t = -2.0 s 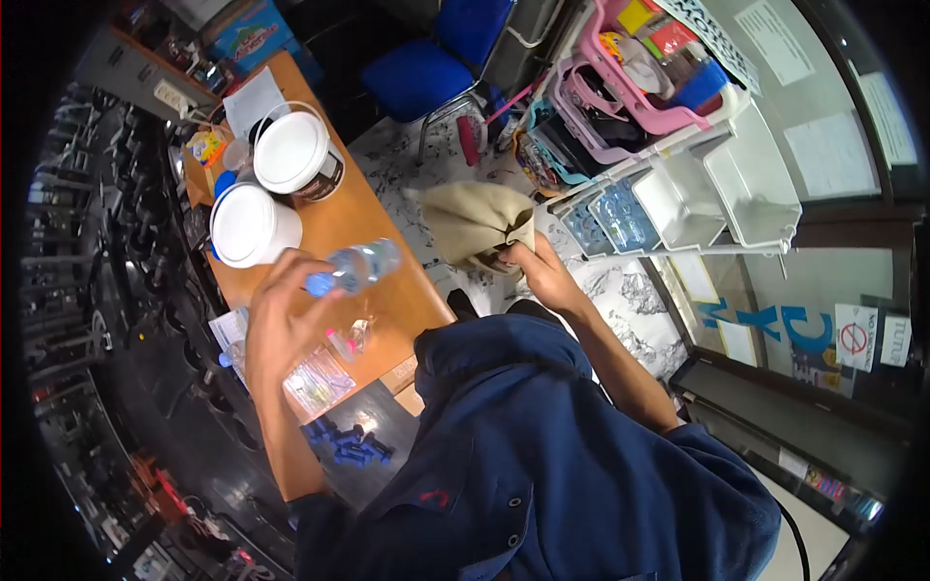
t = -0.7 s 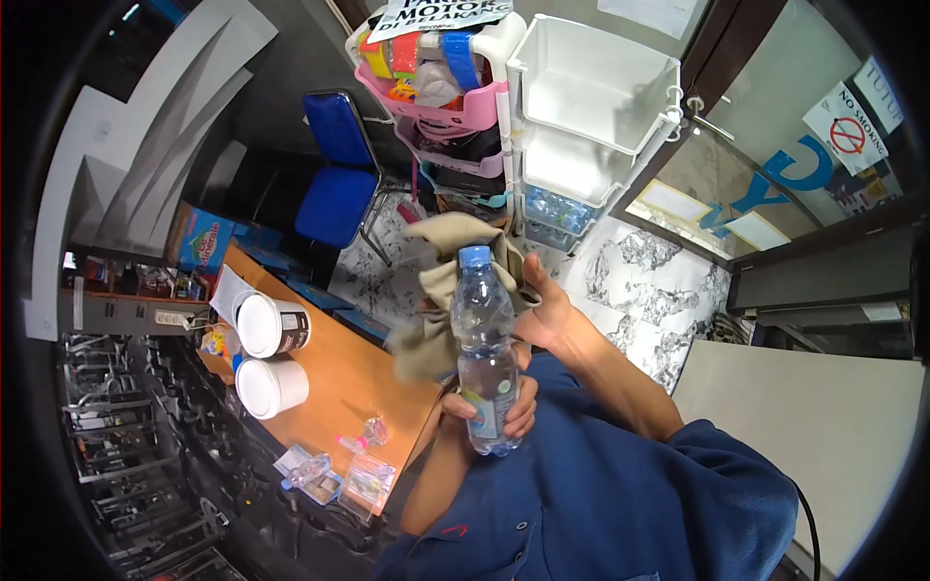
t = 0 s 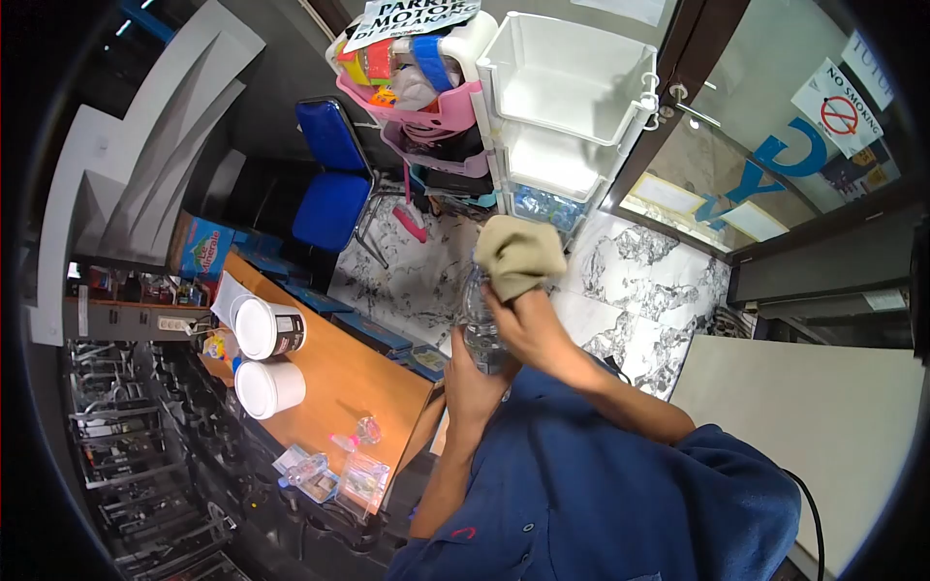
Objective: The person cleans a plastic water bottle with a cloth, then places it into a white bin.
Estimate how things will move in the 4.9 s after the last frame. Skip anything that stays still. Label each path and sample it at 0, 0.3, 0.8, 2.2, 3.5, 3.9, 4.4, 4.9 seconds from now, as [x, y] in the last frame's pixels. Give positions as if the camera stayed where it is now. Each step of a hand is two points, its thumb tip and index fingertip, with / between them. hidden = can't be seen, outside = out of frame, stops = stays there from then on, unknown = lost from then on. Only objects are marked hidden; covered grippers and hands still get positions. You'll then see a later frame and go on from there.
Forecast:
clear water bottle with blue cap: [484, 320] [472, 318] [476, 357] [470, 343] [485, 349] [526, 241] [555, 148] hidden
beige cloth: [517, 254] [469, 314] [445, 297] [511, 287] [521, 322] [610, 274] [611, 349] [601, 363]
left hand: [520, 353]/[476, 320] [502, 361]/[462, 330] [502, 381]/[484, 354] [448, 339]/[443, 334] [533, 378]/[509, 333] [552, 272]/[530, 240] [563, 168]/[551, 157] [541, 137]/[529, 124]
right hand: [484, 292]/[484, 279] [467, 364]/[460, 334] [466, 313]/[443, 288] [461, 348]/[467, 299] [518, 312]/[501, 318] [594, 277]/[583, 288] [621, 338]/[618, 344] [610, 353]/[608, 359]

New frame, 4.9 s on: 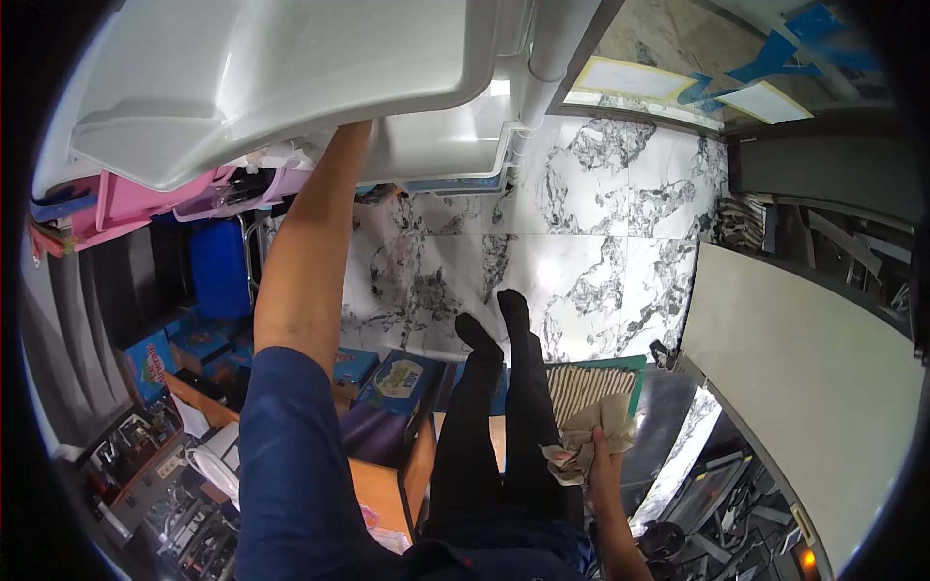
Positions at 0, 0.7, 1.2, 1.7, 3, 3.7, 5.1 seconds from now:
clear water bottle with blue cap: [337, 556] [337, 556] [337, 556] [337, 557] outside outside outside
beige cloth: [590, 439] [562, 463] [317, 561] outside outside outside outside
left hand: [381, 73]/[351, 62] [410, 450]/[392, 429] outside [322, 573]/[332, 580] outside/[297, 580] outside unknown
right hand: [601, 429]/[601, 418] [548, 473]/[542, 453] [314, 572]/[317, 548] outside outside outside outside

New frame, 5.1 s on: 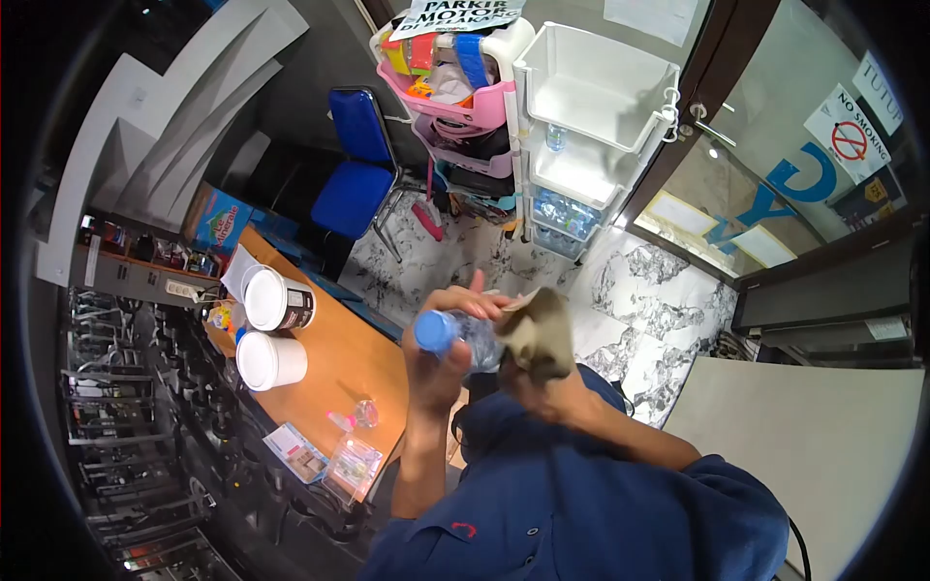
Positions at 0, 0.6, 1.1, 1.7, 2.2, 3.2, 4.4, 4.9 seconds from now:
clear water bottle with blue cap: [468, 340] [454, 300] [528, 253] [573, 162] [554, 153] [567, 153] [567, 153] hidden
beige cloth: [536, 334] [538, 337] [581, 281] [624, 343] [613, 326] [606, 332] [597, 336] [601, 343]
clear water bottle with blue cap: hidden hidden hidden hidden hidden hidden [562, 198] [552, 156]
left hand: [461, 354]/[479, 312] [387, 267]/[426, 265] [561, 292]/[535, 250] [589, 176]/[577, 163] [562, 147]/[535, 138] [570, 213]/[570, 223] [569, 206]/[556, 192] [566, 156]/[542, 145]
right hand: [501, 364]/[510, 305] [534, 307]/[497, 326] [575, 267]/[545, 278] [623, 332]/[629, 338] [611, 321]/[608, 327] [600, 331]/[599, 335] [589, 335]/[589, 342] [591, 345]/[591, 349]

